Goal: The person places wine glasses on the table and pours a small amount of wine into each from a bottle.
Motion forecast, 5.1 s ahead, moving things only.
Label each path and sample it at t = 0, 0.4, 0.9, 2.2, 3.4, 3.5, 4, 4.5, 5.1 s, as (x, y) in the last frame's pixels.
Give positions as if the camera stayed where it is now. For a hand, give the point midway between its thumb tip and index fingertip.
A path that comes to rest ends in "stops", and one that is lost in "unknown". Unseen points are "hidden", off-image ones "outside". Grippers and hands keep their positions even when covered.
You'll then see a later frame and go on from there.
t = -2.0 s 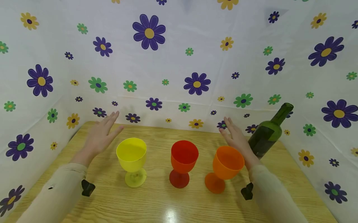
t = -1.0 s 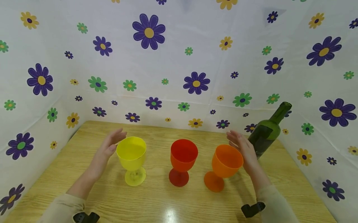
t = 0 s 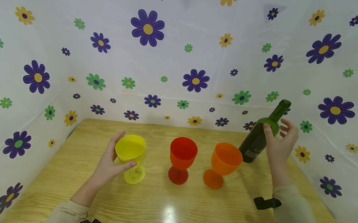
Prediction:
green wine bottle: (264, 131) (264, 132) (264, 131) (254, 131) (196, 115) (194, 116) (189, 118) (185, 118) (180, 119)
right hand: (271, 121) (271, 118) (265, 119) (250, 122) (190, 113) (186, 115) (176, 118) (170, 120) (165, 122)

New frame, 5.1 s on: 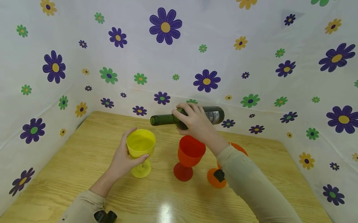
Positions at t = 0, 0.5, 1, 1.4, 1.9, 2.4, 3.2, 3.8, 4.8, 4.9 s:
green wine bottle: (190, 117) (186, 117) (185, 118) (185, 118) (185, 117) (185, 117) (186, 117) (186, 117) (183, 119) (183, 119)
right hand: (176, 120) (173, 122) (170, 123) (170, 124) (169, 124) (169, 124) (169, 123) (169, 123) (168, 127) (167, 128)

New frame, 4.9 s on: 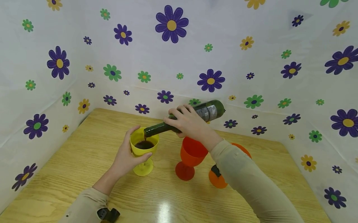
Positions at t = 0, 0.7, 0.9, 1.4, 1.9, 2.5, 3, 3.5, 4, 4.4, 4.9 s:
green wine bottle: (187, 119) (185, 121) (185, 121) (185, 120) (188, 119) (193, 118) (195, 117) (202, 117) (214, 119) (223, 123) (231, 125)
left hand: (147, 139) (148, 139) (147, 139) (148, 139) (147, 139) (147, 139) (146, 139) (143, 135) (162, 142) (189, 149) (194, 144)
right hand: (171, 127) (170, 129) (170, 129) (171, 128) (173, 127) (178, 126) (181, 124) (188, 121) (198, 122) (206, 124) (214, 128)

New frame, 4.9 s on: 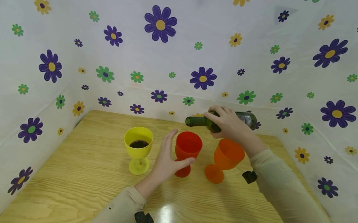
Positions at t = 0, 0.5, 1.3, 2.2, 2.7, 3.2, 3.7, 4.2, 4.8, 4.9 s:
green wine bottle: (223, 121) (226, 123) (229, 120) (229, 119) (230, 119) (230, 119) (229, 120) (229, 120) stops
right hand: (207, 125) (210, 128) (213, 128) stops

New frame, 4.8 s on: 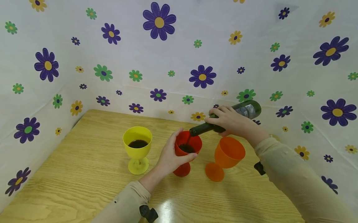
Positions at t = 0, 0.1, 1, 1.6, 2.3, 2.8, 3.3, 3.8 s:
green wine bottle: (227, 120) (226, 120) (228, 119) (232, 121) (238, 121) (252, 128) (259, 135) (269, 144)
left hand: (189, 140) (189, 140) (189, 139) (189, 139) (189, 140) (215, 164) (223, 161) (226, 152)
right hand: (212, 129) (212, 130) (213, 129) (215, 130) (222, 126) (235, 129) (244, 135) (251, 143)

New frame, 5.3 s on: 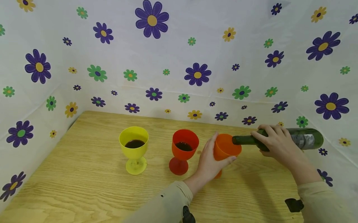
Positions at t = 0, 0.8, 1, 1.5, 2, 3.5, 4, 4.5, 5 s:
green wine bottle: (277, 139) (277, 136) (278, 135) (279, 134) (281, 134) (282, 135) (284, 136) (285, 136) (287, 135)

